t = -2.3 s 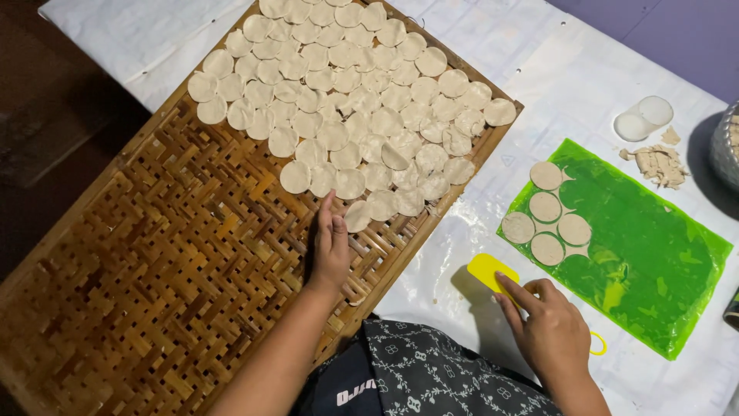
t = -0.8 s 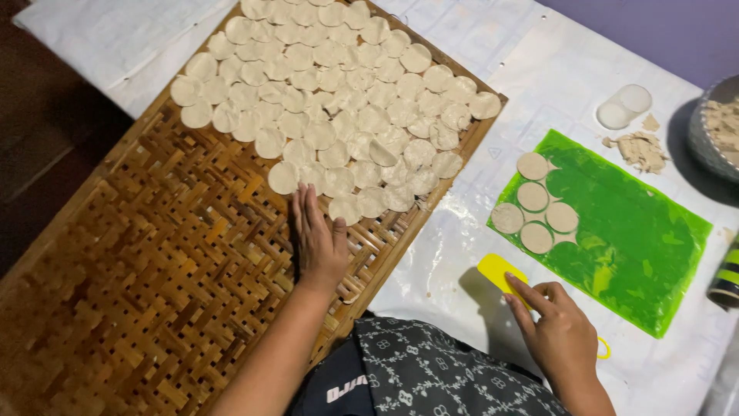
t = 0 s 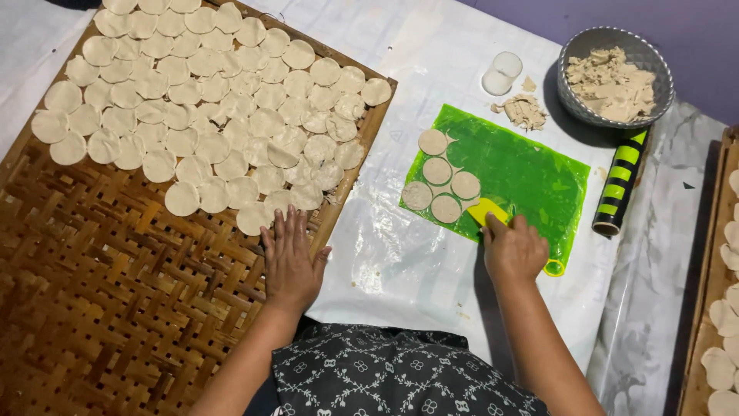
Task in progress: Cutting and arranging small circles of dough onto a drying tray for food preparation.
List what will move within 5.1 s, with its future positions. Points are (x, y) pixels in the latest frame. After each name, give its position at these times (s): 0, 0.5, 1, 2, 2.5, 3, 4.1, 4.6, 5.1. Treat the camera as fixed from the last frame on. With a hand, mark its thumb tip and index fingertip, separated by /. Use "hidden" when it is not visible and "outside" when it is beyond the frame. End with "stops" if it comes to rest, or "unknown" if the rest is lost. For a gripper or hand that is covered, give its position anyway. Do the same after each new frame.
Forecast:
yellow plastic spatula: (494, 217) (494, 175) (483, 163) (531, 120) (540, 141) (532, 129) (453, 154) (393, 168) (353, 221)
dough circle: (433, 142) (433, 142) (433, 142) (433, 142) (433, 142) (433, 142) (426, 139) (351, 161) (303, 223)
left hand: (330, 246)/(300, 211) (333, 247)/(303, 213) (337, 249)/(306, 214) (337, 249)/(309, 215) (336, 249)/(311, 216) (332, 250)/(310, 218) (324, 247)/(304, 212) (279, 194)/(314, 191) (256, 215)/(285, 200)
right hand: (487, 232)/(490, 219) (488, 189)/(490, 176) (474, 177)/(477, 165) (536, 119)/(528, 129) (546, 140)/(542, 154) (536, 140)/(545, 133) (447, 166)/(452, 153) (395, 186)/(392, 164) (357, 238)/(350, 218)

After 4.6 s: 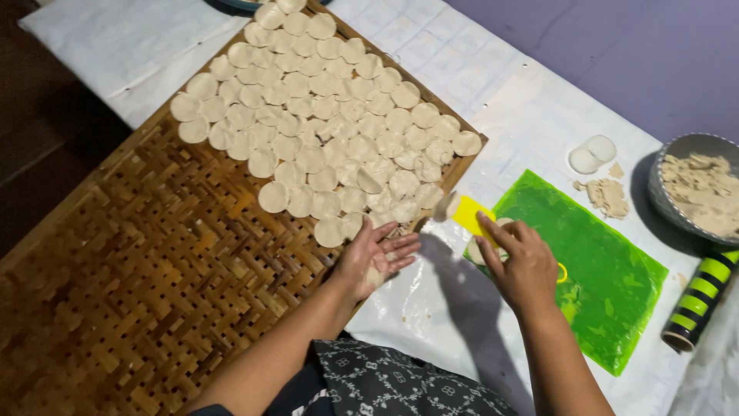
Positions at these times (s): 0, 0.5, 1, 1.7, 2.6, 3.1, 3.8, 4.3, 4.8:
yellow plastic spatula: (482, 222) (428, 261) (430, 261) (437, 250) hidden hidden (468, 260) (466, 242) (470, 274)
woven bamboo drying tray: (225, 225) (225, 225) (225, 225) (225, 225) (255, 214) (256, 220) (253, 213) (250, 204) (231, 234)
dough circle: (446, 207) (379, 251) (301, 225) (291, 259) stops
left hand: (364, 217)/(392, 221) (338, 231)/(362, 222) (292, 216)/(291, 198) (302, 192)/(275, 172) (192, 70)/(184, 91) (203, 57)/(202, 85) (206, 52)/(205, 75) (215, 50)/(194, 56) (360, 222)/(342, 181)
right hand: (479, 239)/(481, 218) (429, 279)/(426, 257) (429, 277)/(430, 257) (430, 268)/(435, 257) unknown

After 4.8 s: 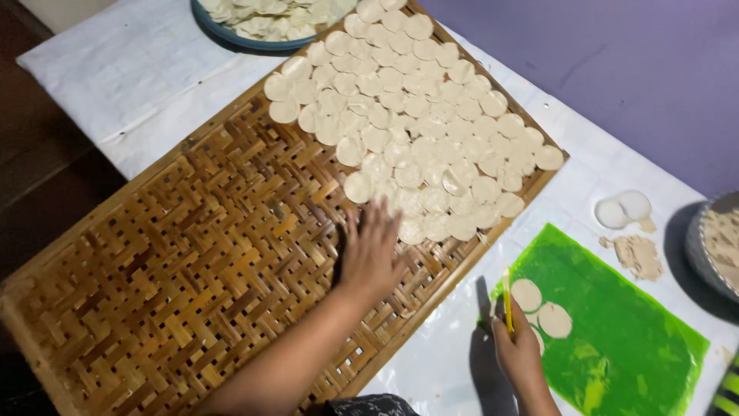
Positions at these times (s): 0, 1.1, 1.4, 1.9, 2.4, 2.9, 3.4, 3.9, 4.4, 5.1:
yellow plastic spatula: (508, 306) (551, 382) (547, 378) (539, 367) (499, 370) (500, 376) (497, 369) (493, 365) (493, 365) (500, 366)
dough circle: (554, 320) (554, 320) (528, 345) (515, 342) (460, 325) (406, 254) (358, 190) (354, 181) (341, 180) (349, 189)
left hand: (417, 246)/(399, 205) (383, 332)/(424, 304) (402, 326)/(418, 307) (453, 297)/(476, 316) (441, 299)/(449, 284) (340, 239)/(333, 231) (354, 177)/(352, 148) (345, 192)/(334, 145) (344, 177)/(342, 173) (337, 176)/(336, 163)
right hand: (498, 320)/(508, 294) (538, 394)/(547, 380) (536, 389)/(545, 375) (531, 388)/(537, 362) (492, 389)/(499, 367) (496, 396)/(502, 375) (494, 389)/(500, 366) (493, 386)/(498, 362) (492, 387)/(498, 362) (499, 389)/(504, 364)

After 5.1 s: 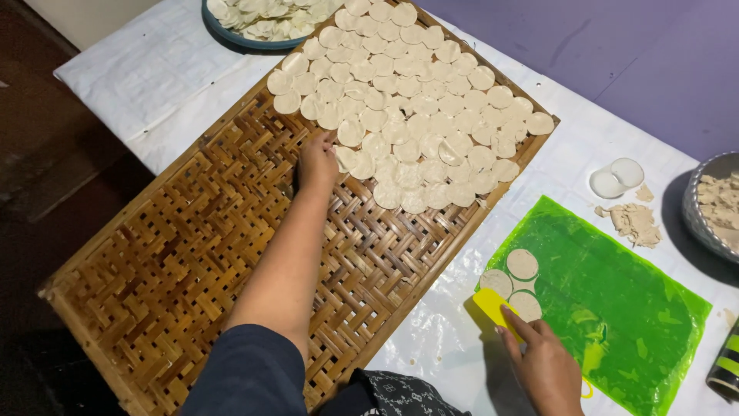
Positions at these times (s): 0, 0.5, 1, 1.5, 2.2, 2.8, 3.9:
yellow plastic spatula: (500, 312) (557, 296) (533, 290) (562, 236) (584, 265) (527, 282) (493, 285)
dough circle: (522, 263) (522, 263) (522, 263) (522, 263) (522, 263) (507, 250) (409, 237)
left hand: (333, 149)/(331, 137) (374, 193)/(366, 169) (432, 283)/(434, 257) (435, 283)/(437, 254) (433, 276)/(435, 248) (429, 279)/(432, 250) (394, 228)/(399, 212)
right hand: (500, 332)/(504, 310) (549, 309)/(561, 295) (528, 307)/(533, 293) (568, 249)/(571, 240) (593, 274)/(595, 271) (520, 295)/(527, 284) (488, 304)/(494, 282)

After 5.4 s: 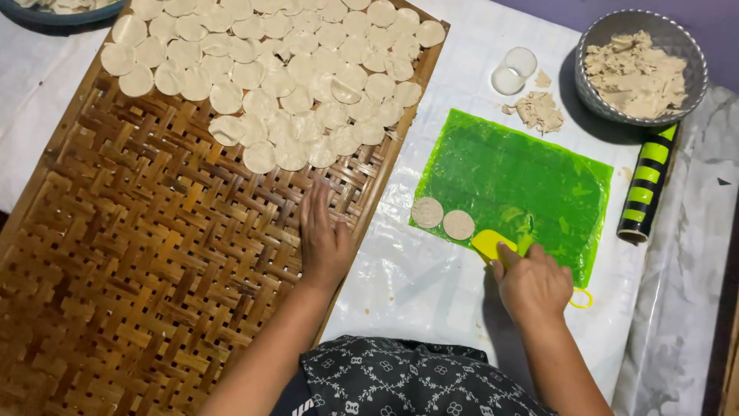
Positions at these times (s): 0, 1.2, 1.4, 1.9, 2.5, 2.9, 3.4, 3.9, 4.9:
yellow plastic spatula: (501, 250) (463, 252) (462, 252) (467, 244) (466, 245) (459, 233) (447, 243) (444, 246) (451, 237)
dough circle: (458, 224) (416, 242) (408, 240) (385, 240) stops
dough circle: (427, 211) (427, 211) (427, 211) (427, 211) (427, 211) (427, 222) (409, 241) (360, 220) (229, 156)
left hand: (339, 219)/(324, 181) (361, 208)/(391, 203) (356, 213)/(378, 198) (364, 232)/(359, 212) (373, 233)/(376, 216) (381, 220)/(387, 210) (373, 204)/(403, 211) (311, 198)/(342, 185) (242, 148)/(200, 124)
right hand: (497, 265)/(503, 247) (463, 275)/(462, 251) (460, 274)/(462, 250) (468, 266)/(472, 242) (464, 263)/(467, 244) (462, 253)/(461, 233) (454, 265)/(446, 240) (445, 270)/(445, 244) (453, 259)/(456, 235)

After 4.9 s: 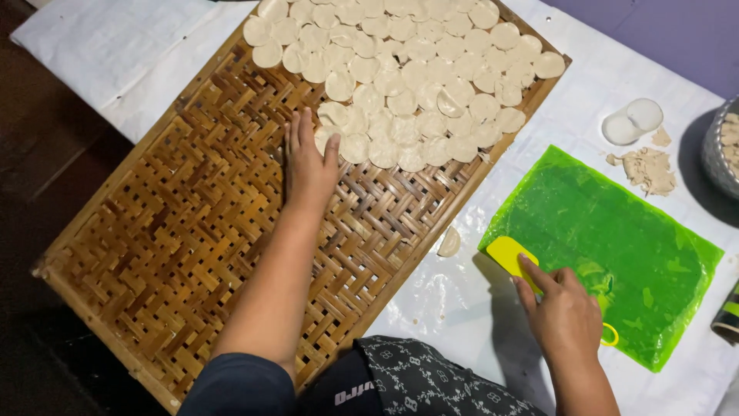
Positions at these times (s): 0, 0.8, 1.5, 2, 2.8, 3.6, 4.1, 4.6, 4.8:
yellow plastic spatula: (518, 260) (523, 264) (526, 262) (534, 261) (619, 245) (673, 196) (629, 250) (672, 243) outside
dough circle: (449, 242) (451, 231) (442, 201) (486, 144) (475, 153) (465, 164) stops
pile of dough scraps: (648, 170) (648, 170) (648, 170) (648, 170) (648, 170) (658, 164) (636, 222) (647, 245) (647, 245)
left hand: (335, 135)/(305, 108) (443, 243)/(443, 237) (440, 202)/(437, 198) (481, 148)/(477, 143) (452, 162)/(463, 148) (516, 243)/(522, 227) (528, 257)/(529, 238) (526, 264)/(525, 241) (531, 264)/(532, 243)
right hand: (516, 283)/(524, 260) (520, 283)/(528, 262) (526, 281)/(532, 262) (531, 279)/(538, 259) (627, 256)/(645, 238) (676, 204)/(684, 207) (638, 279)/(632, 254) (693, 272)/(679, 254) outside

